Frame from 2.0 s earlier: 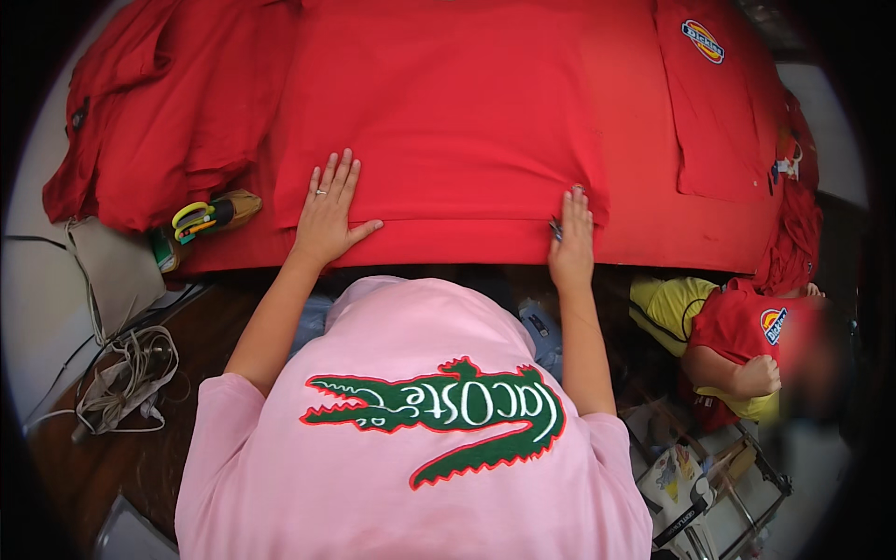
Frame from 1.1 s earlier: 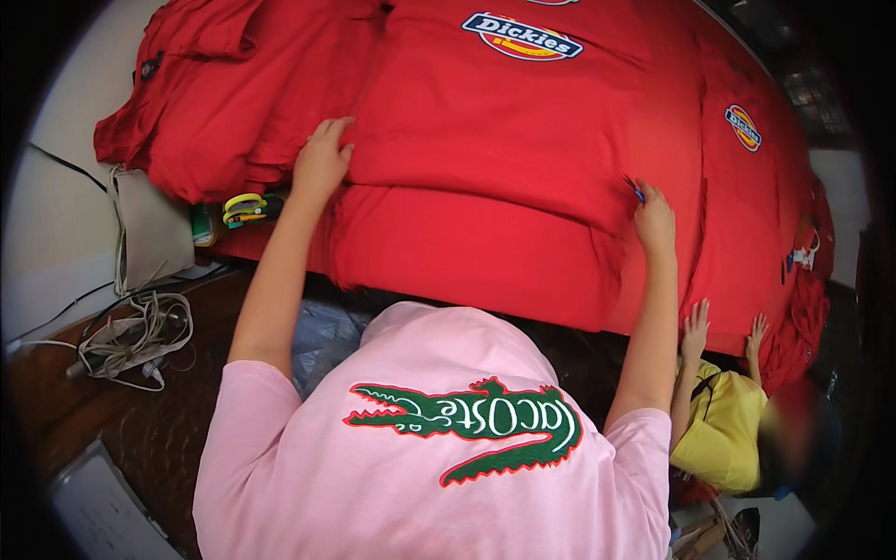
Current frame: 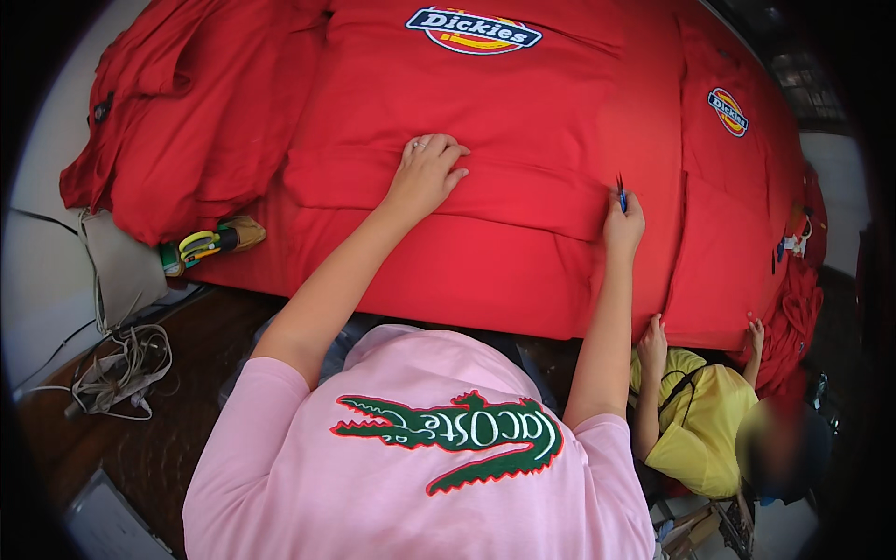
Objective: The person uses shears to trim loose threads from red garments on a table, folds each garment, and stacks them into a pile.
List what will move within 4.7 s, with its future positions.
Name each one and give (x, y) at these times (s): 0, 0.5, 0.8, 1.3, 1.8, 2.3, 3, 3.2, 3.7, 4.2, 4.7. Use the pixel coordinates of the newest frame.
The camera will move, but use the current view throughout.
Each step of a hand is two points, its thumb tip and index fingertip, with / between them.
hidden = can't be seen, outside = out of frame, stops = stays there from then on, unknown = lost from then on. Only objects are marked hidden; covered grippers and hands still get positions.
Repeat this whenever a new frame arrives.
blue thread snips: (622, 196) (634, 235) stops
red Dickies tank top: (462, 119) (462, 117) (456, 126) (441, 127) (475, 169) (447, 195) (434, 184) (439, 190) (442, 241) (443, 241) (453, 304)
left hand: (463, 170)/(461, 156) (461, 157)/(453, 149) (344, 154)/(347, 141) (305, 153)/(298, 144) (262, 192)/(270, 197) (307, 273)/(302, 266) (279, 244)/(273, 237) (283, 269)/(279, 270) (300, 279)/(291, 291) (300, 246)/(294, 250) (156, 304)/(183, 258)
right hand: (616, 197)/(617, 192) (602, 199)/(613, 177) (606, 193)/(607, 183) (596, 189)/(604, 180) (598, 273)/(599, 268) (528, 331)/(533, 315) (546, 289)/(552, 297) (546, 332)/(553, 338) (567, 297)/(582, 289) (566, 287)/(566, 284) (746, 318)/(740, 280)

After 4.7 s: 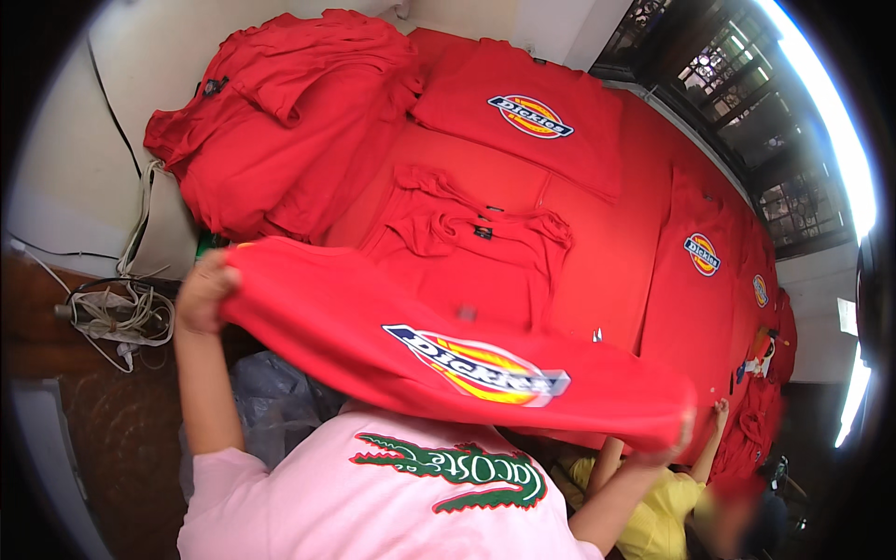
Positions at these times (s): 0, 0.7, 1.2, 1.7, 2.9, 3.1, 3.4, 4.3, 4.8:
blue thread snips: (598, 337) (598, 337) (598, 337) hidden (571, 383) (556, 379) (555, 389) (527, 407) (510, 417)
red Dickies tank top: (455, 357) (561, 23) (517, 124) (518, 138) stops
red Dickies tank top: (462, 273) (462, 273) (462, 273) (462, 273) (443, 311) (439, 309) (431, 317) (455, 303) (460, 309)
left hand: (231, 276)/(259, 255) outside (406, 94)/(407, 84) (450, 187)/(454, 159) (336, 292)/(334, 284) (337, 289)/(332, 287) (330, 284)/(326, 286) (417, 272)/(431, 244) (378, 317)/(377, 281)
right hand: (677, 409)/(674, 381) (738, 115)/(732, 113) (612, 186)/(613, 191) (570, 256)/(570, 247) (575, 374)/(575, 374) (549, 374)/(559, 371) (552, 382)/(562, 382) (548, 328)/(543, 305) (505, 410)/(516, 395)

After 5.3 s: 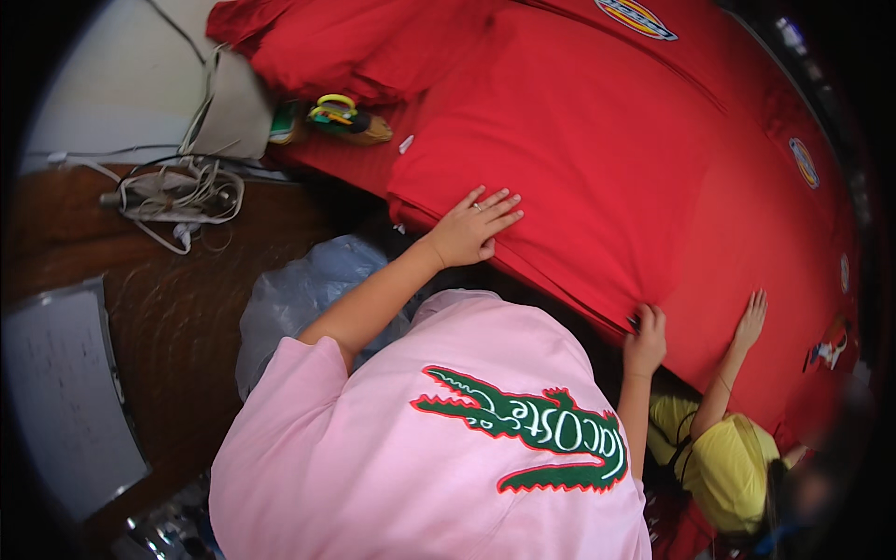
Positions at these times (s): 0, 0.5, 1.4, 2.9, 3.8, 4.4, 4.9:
blue thread snips: (637, 319) (714, 305) (702, 270) stops
red Dickies tank top: (553, 161) (564, 142) (583, 122) (563, 160) (661, 189) hidden (590, 227)
left hand: (485, 235)/(518, 212) (389, 131)/(399, 129) (543, 150)/(551, 128) (540, 105)/(580, 56) (491, 158)/(551, 116) unknown
right hand: (636, 330)/(642, 308) (707, 298)/(707, 288) (671, 196)/(678, 184) (637, 180)/(643, 169) (824, 253)/(834, 207) unknown

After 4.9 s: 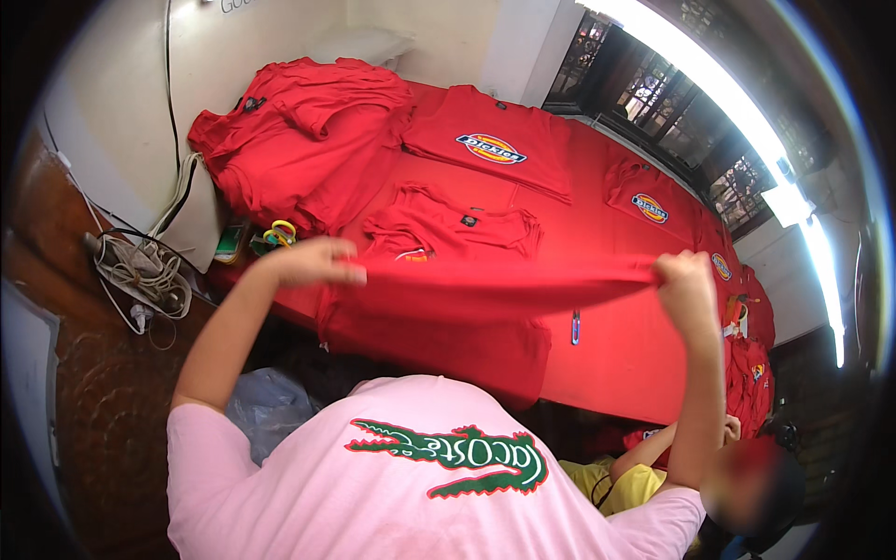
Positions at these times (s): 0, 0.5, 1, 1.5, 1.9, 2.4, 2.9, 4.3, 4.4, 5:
blue thread snips: (575, 328) (575, 328) (575, 328) (575, 328) (575, 328) (575, 328) (575, 328) (543, 387) (536, 385) (595, 383)
red Dickies tank top: (469, 291) (533, 140) (542, 93) (516, 129) (451, 230) (450, 272) (450, 290) (458, 295) (454, 294) (455, 279)
left hand: (361, 283)/(359, 276) (230, 34)/(248, 30) (121, 48)/(162, 14) (230, 19)/outside (319, 278)/(324, 268) (328, 305)/(313, 286) (295, 313)/(288, 307) (395, 411)/(391, 410) (345, 422)/(340, 417) (419, 320)/(447, 314)
right hand: (669, 277)/(659, 275) (831, 260)/(828, 278) (863, 290)/(859, 273) (801, 221)/(803, 208) (567, 361)/(564, 349) (541, 369)/(548, 356) (530, 403)/(536, 402) (530, 384)/(539, 374) (523, 386)/(530, 372) (582, 376)/(585, 368)

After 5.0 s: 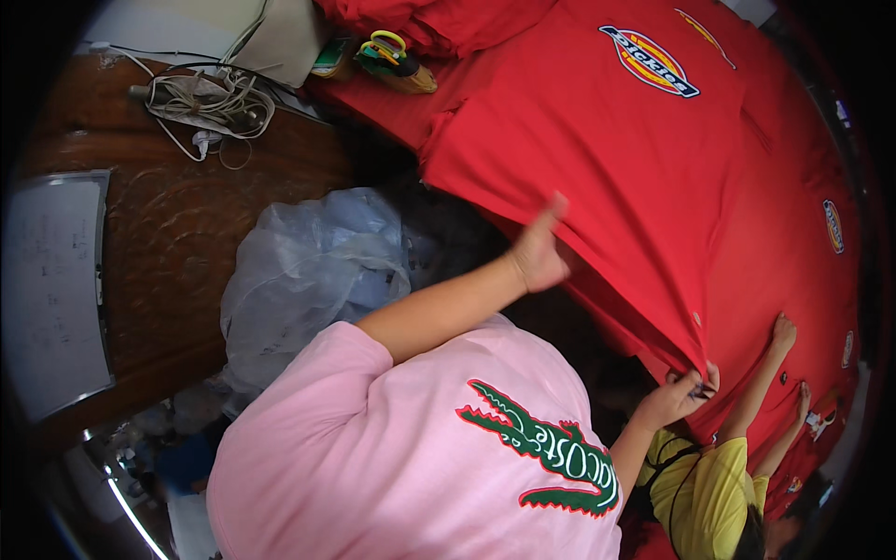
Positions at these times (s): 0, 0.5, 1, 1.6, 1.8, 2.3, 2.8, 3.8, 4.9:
blue thread snips: (701, 391) (670, 391) (681, 366) (584, 189) (577, 180) (602, 186) (592, 183) hidden (610, 404)
red Dickies tank top: (616, 161) (602, 179) (599, 179) (626, 123) (628, 123) (632, 124) (635, 126) (616, 163) (574, 223)
left hand: (549, 193)/(589, 200) (390, 139)/(467, 138) (429, 147)/(465, 150) (544, 172)/(563, 183) (547, 168)/(566, 175) (549, 150)/(569, 152) (555, 155)/(573, 155) (410, 152)/(436, 149) (398, 225)/(391, 225)
right hand: (695, 369)/(703, 362) (660, 389)/(668, 381) (677, 355)/(689, 356) (568, 183)/(575, 170) (573, 181)/(581, 174) (580, 201)/(605, 184) (581, 193)/(593, 187) (697, 268)/(694, 269) (596, 392)/(601, 398)

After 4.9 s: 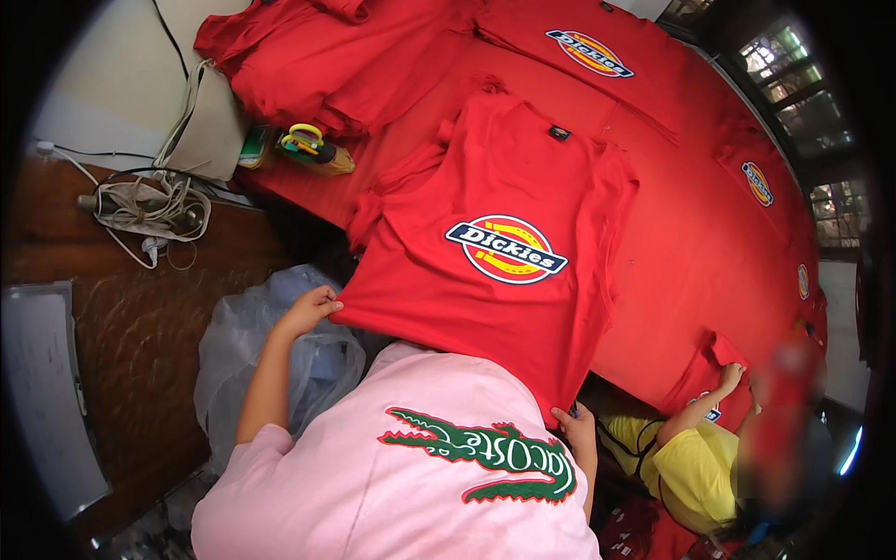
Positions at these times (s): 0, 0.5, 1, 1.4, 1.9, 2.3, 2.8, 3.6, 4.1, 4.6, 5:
blue thread snips: (573, 412) (640, 277) (646, 271) stops
red Dickies tank top: (497, 266) (504, 260) (516, 248) (528, 247) (518, 263) (515, 259) (516, 230) (522, 243) (530, 244) (529, 239) (542, 222)
left hand: (341, 304)/(335, 306) (444, 179)/(440, 179) (614, 207)/(616, 176) (630, 144)/(628, 132) (589, 155)/(594, 139) (428, 212)/(427, 195) (411, 216)/(397, 201) (502, 113)/(497, 116) (527, 84)/(549, 110) (510, 52)/(548, 95) (497, 46)/(541, 89)
right hand: (558, 405)/(563, 408) (635, 278)/(644, 278) (575, 314)/(590, 316) (603, 339)/(607, 345) (624, 319)/(626, 322) (552, 142)/(539, 150) (572, 78)/(552, 80) (661, 207)/(657, 219) (643, 213)/(642, 223) (634, 211)/(632, 221) (690, 232)/(677, 232)

